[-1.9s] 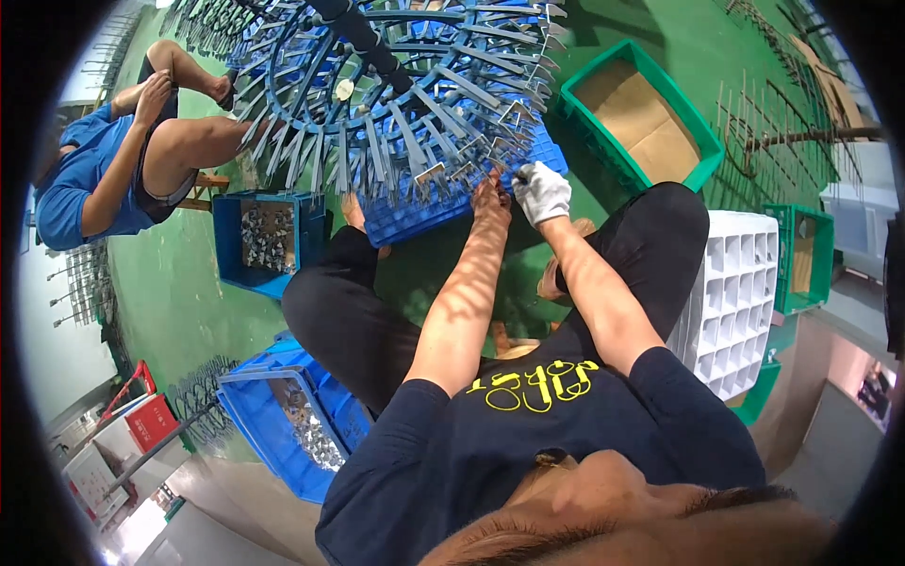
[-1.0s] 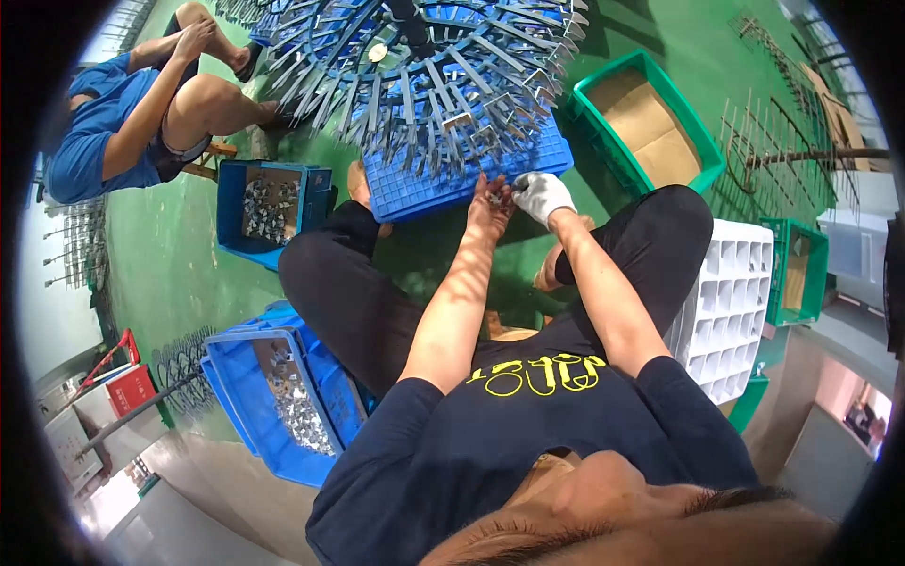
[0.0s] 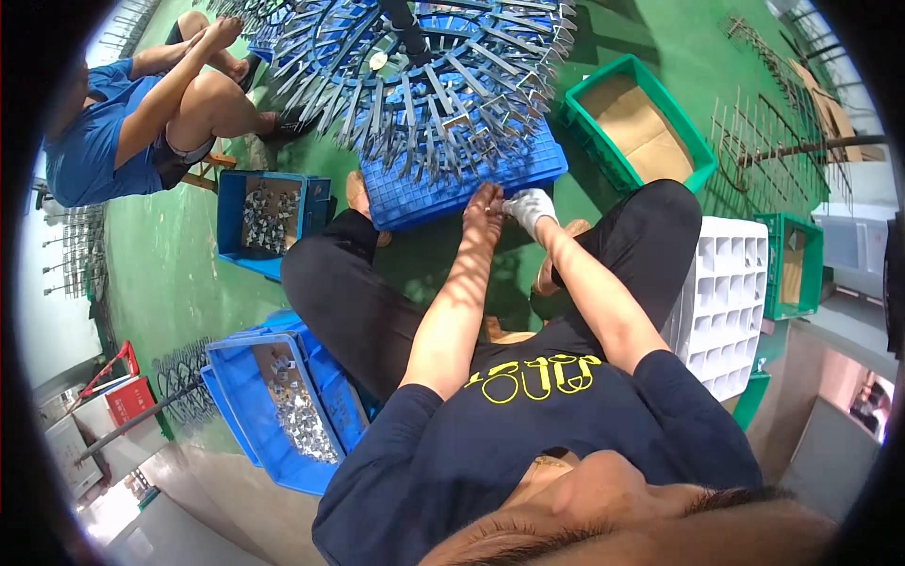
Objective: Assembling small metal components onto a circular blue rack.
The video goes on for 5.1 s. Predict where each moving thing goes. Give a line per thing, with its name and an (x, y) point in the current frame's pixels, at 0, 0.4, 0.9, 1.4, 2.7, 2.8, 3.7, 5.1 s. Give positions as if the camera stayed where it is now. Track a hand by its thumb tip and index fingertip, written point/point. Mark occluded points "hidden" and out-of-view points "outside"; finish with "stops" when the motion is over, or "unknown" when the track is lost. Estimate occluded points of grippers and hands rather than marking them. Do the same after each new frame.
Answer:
left hand: (490, 189)/(486, 181) (480, 175)/(477, 182) (476, 175)/(476, 181) (479, 173)/(477, 181) (489, 171)/(493, 168) (492, 160)/(496, 158) (492, 156)/(493, 153) (314, 381)/(309, 374)
right hand: (502, 205)/(508, 218) (503, 189)/(509, 191) (496, 184)/(503, 184) (497, 181)/(505, 182) (517, 179)/(523, 179) (522, 168)/(526, 164) (513, 162)/(520, 161) (528, 158)/(533, 160)

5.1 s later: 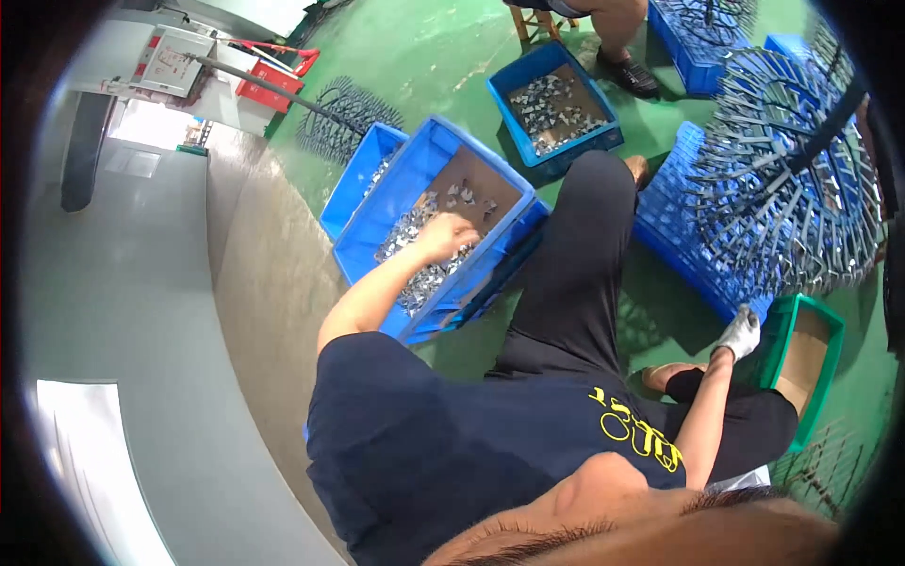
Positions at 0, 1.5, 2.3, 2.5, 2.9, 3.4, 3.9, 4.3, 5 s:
handful of small metal clips: hidden (431, 237) (477, 220) (637, 266) (706, 302) (691, 307) (693, 311) (697, 302) (704, 286)
left hand: (468, 228)/(469, 220) (425, 223)/(433, 220) (458, 186)/(480, 177) (628, 222)/(652, 226) (718, 281)/(737, 292) (705, 288)/(715, 296) (711, 307)/(709, 308) (711, 296)/(707, 297) (726, 266)/(722, 272)
right hand: (746, 306)/(745, 310) (729, 304)/(732, 307) (682, 293)/(683, 286) (661, 311)/(668, 291) (702, 323)/(711, 310) (696, 319)/(705, 311) (715, 324)/(717, 320) (725, 314)/(723, 317) (730, 304)/(734, 305)

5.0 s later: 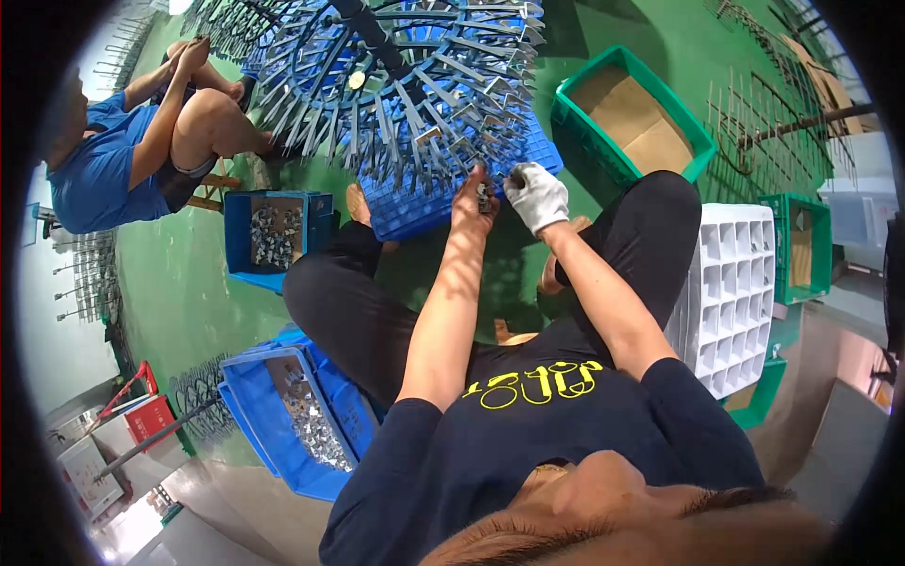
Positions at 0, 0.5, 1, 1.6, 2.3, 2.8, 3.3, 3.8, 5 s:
handful of small metal clips: (484, 198) (486, 199) (486, 199) (485, 207) (465, 232) (458, 241) (466, 225) (472, 213) (479, 188)
left hand: (476, 166)/(481, 172) (478, 165)/(474, 172) (479, 165)/(475, 172) (476, 175)/(478, 179) (464, 209)/(482, 187) (469, 217)/(488, 200) (470, 199)/(473, 194) (481, 187)/(481, 187) (473, 158)/(472, 162)
right hand: (513, 181)/(517, 177) (510, 178)/(514, 178) (509, 177)/(514, 178) (507, 175)/(512, 175) (499, 210)/(494, 207) (497, 225)/(488, 223) (493, 197)/(489, 193) (507, 186)/(510, 184) (505, 167)/(508, 165)

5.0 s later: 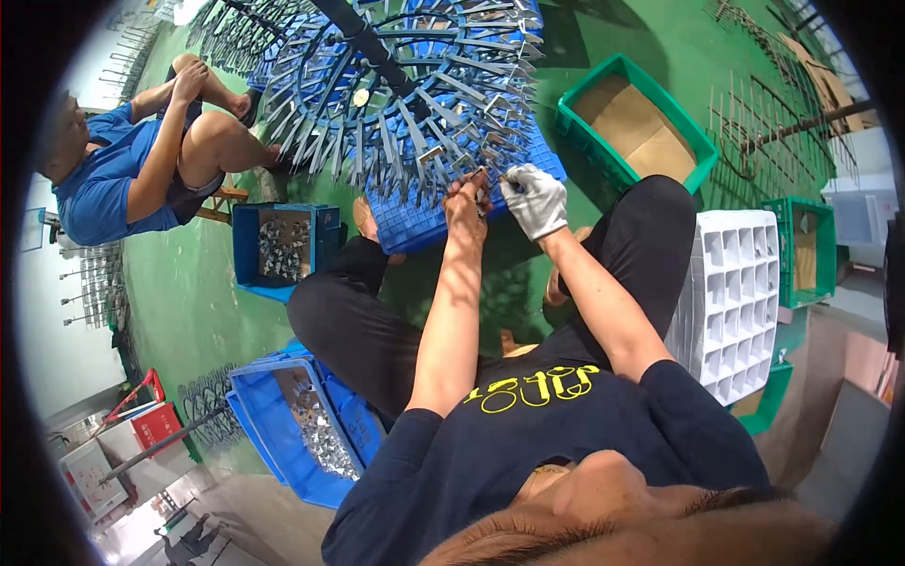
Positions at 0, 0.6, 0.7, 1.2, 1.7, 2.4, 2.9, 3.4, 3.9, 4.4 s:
handful of small metal clips: (482, 202) (484, 203) (487, 201) (489, 201) (491, 200) (483, 217) (482, 224) (480, 238) (474, 228) (465, 214)
left hand: (476, 172)/(476, 176) (478, 169)/(479, 179) (481, 169)/(482, 179) (484, 170)/(482, 174) (485, 170)/(483, 175) (471, 184)/(484, 187) (476, 203)/(482, 194) (483, 211)/(489, 193) (472, 197)/(477, 196) (464, 180)/(463, 185)
right hand: (508, 181)/(510, 179) (509, 179)/(511, 178) (510, 180)/(512, 179) (510, 178)/(516, 180) (509, 177)/(516, 177) (508, 184)/(516, 178) (499, 214)/(502, 208) (491, 216)/(495, 211) (499, 205)/(507, 205) (492, 198)/(499, 197)

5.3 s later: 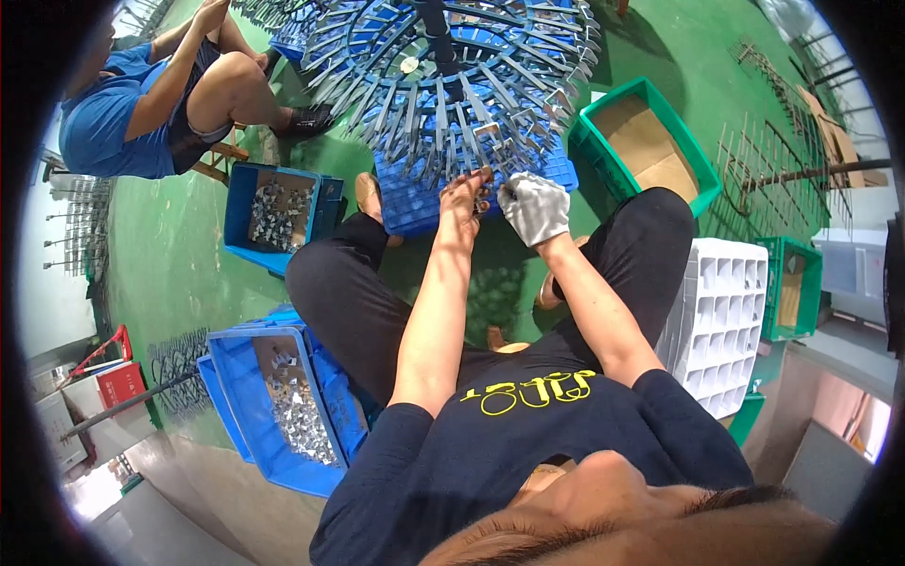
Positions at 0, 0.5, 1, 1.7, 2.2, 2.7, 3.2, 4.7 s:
handful of small metal clips: (481, 204) (482, 203) (482, 205) (461, 199) (493, 237) (498, 245) (502, 242) (507, 212)
left hand: (484, 173)/(483, 172) (486, 172)/(483, 172) (481, 171)/(482, 174) (462, 172)/(466, 182) (482, 195)/(504, 205) (493, 207)/(518, 215) (512, 222)/(514, 220) (506, 191)/(501, 189)
right hand: (508, 188)/(516, 191) (507, 187)/(516, 189) (506, 184)/(516, 189) (551, 176)/(554, 188) (531, 211)/(532, 212) (519, 238)/(515, 231) (527, 221)/(531, 220) (525, 193)/(532, 192)

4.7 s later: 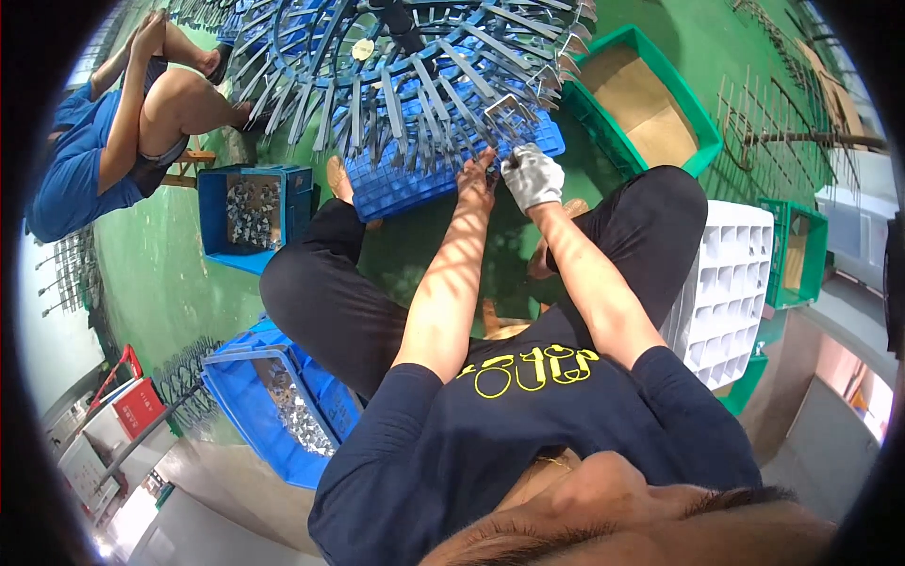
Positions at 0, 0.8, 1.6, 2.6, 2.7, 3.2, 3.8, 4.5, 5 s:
handful of small metal clips: (491, 178) (491, 208) (484, 193) (489, 175) (490, 173) (490, 174) (484, 188) (482, 215) (477, 211)
left hand: (488, 156)/(482, 154) (474, 171)/(499, 182) (491, 165)/(489, 171) (485, 142)/(483, 144) (485, 142)/(483, 143) (484, 142)/(483, 144) (472, 151)/(485, 156) (477, 183)/(494, 189) (483, 187)/(486, 183)
right hand: (507, 160)/(515, 158) (503, 195)/(502, 192) (509, 175)/(510, 175) (516, 157)/(522, 159) (517, 155)/(522, 158) (515, 154)/(521, 155) (516, 159)/(522, 158) (501, 201)/(498, 202) (499, 182)/(499, 195)

